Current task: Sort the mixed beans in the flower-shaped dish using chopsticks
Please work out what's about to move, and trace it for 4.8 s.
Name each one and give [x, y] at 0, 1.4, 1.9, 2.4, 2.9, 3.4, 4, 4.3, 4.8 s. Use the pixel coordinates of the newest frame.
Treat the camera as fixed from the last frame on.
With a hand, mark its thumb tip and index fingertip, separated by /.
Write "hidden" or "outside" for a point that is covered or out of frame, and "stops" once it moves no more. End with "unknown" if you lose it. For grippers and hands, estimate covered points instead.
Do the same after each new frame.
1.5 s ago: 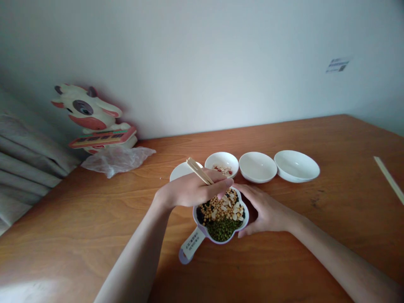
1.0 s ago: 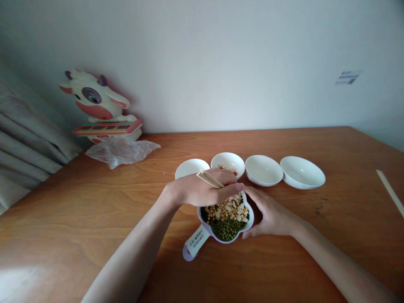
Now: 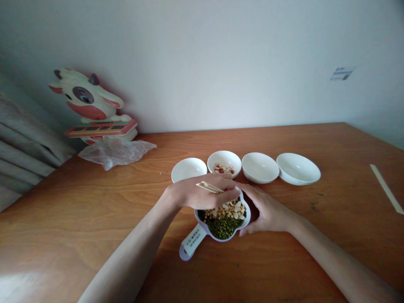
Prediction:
pair of wooden chopsticks: [213, 189] [196, 171] [193, 166] [205, 177] [209, 185] [211, 189] [212, 188] [211, 186] [204, 178]
left hand: [239, 193]/[230, 203] [227, 167]/[218, 184] [220, 154]/[212, 170] [238, 183]/[224, 198] [237, 190]/[222, 202] [239, 192]/[226, 202] [239, 191]/[225, 201] [236, 187]/[227, 199] [231, 178]/[221, 191]

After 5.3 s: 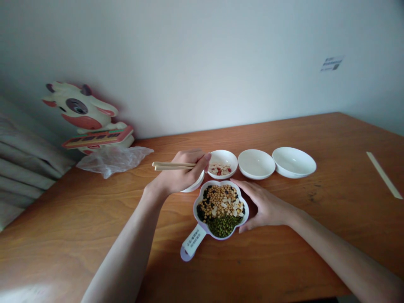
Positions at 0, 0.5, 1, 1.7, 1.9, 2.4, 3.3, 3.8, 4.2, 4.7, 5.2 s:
pair of wooden chopsticks: [186, 166] [185, 168] [187, 172] [193, 178] [193, 177] [191, 184] [189, 228] [191, 225] [190, 223] [189, 220] [193, 221]
left hand: [211, 156]/[205, 172] [214, 159]/[204, 175] [217, 167]/[205, 182] [225, 179]/[211, 192] [225, 179]/[211, 192] [223, 178]/[216, 194] [204, 207]/[211, 221] [205, 203]/[212, 224] [205, 201]/[213, 222] [206, 196]/[211, 215] [207, 197]/[215, 218]
right hand: [242, 232]/[229, 180] [242, 235]/[229, 181] [244, 213]/[231, 180] [243, 197]/[228, 179] [242, 195]/[226, 181] [242, 196]/[229, 179] [248, 222]/[233, 180] [246, 196]/[235, 189] [245, 202]/[232, 190] [242, 198]/[240, 181] [240, 253]/[246, 188]

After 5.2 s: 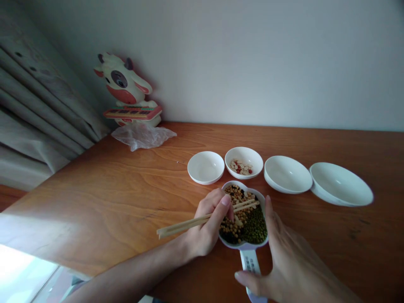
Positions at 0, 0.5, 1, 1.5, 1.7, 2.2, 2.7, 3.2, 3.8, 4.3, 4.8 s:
pair of wooden chopsticks: [206, 218] [194, 212] [194, 214] [198, 214] [205, 227] [204, 223] [202, 224] [203, 219] [203, 218] [202, 218] [205, 228]
left hand: [226, 197]/[229, 222] [218, 192]/[217, 211] [223, 204]/[219, 221] [231, 210]/[219, 227] [233, 217]/[225, 233] [227, 207]/[223, 228] [227, 210]/[224, 231] [226, 207]/[224, 227] [225, 204]/[224, 225] [226, 204]/[225, 225] [231, 218]/[226, 231]
right hand: [245, 264]/[269, 199] [282, 227]/[268, 215] [283, 223]/[277, 222] [282, 219]/[275, 220] [280, 218]/[278, 222] [281, 219]/[280, 225] [279, 219]/[281, 227] [279, 238]/[278, 230] [266, 238]/[266, 195] [263, 247]/[259, 190] [259, 252]/[256, 191]

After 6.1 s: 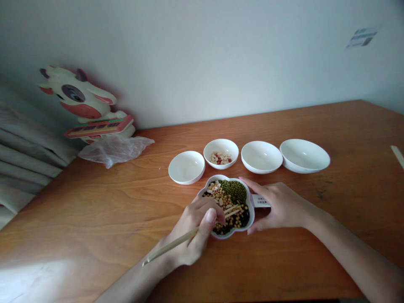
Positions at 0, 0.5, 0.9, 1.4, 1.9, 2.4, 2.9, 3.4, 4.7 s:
pair of wooden chopsticks: [195, 232] [193, 233] [187, 231] [189, 239] [192, 238] [199, 253] [195, 251] [188, 235] [201, 241]
left hand: [213, 212]/[223, 226] [211, 215]/[222, 231] [204, 214]/[216, 229] [212, 225]/[218, 235] [214, 221]/[222, 234] [225, 248]/[228, 242] [222, 243]/[228, 247] [207, 210]/[218, 229] [221, 233]/[227, 233]

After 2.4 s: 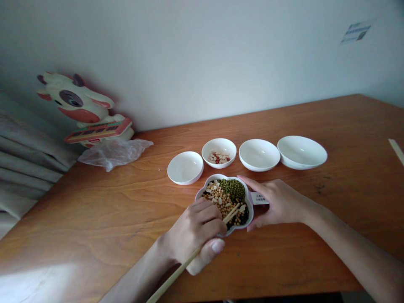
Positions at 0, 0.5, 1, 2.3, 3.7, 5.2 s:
pair of wooden chopsticks: [198, 251] [194, 249] [188, 234] [201, 239] [180, 175] [174, 210]
left hand: [224, 245]/[227, 239] [220, 240]/[228, 244] [205, 209]/[217, 227] [219, 231]/[226, 231] [188, 153]/[204, 167] [195, 205]/[199, 217]

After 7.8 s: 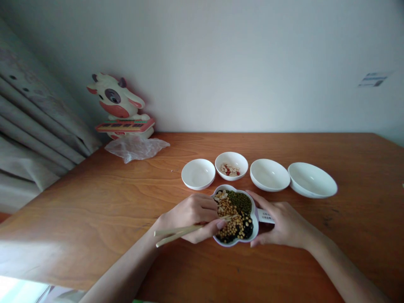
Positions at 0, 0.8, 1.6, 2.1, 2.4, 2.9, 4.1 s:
pair of wooden chopsticks: [196, 227] [191, 220] [199, 214] [200, 212] [201, 214] [201, 216] [201, 174]
left hand: [225, 224]/[212, 234] [217, 215]/[217, 227] [221, 203]/[222, 221] [221, 203]/[222, 223] [223, 204]/[222, 224] [225, 209]/[222, 228] [218, 160]/[219, 174]

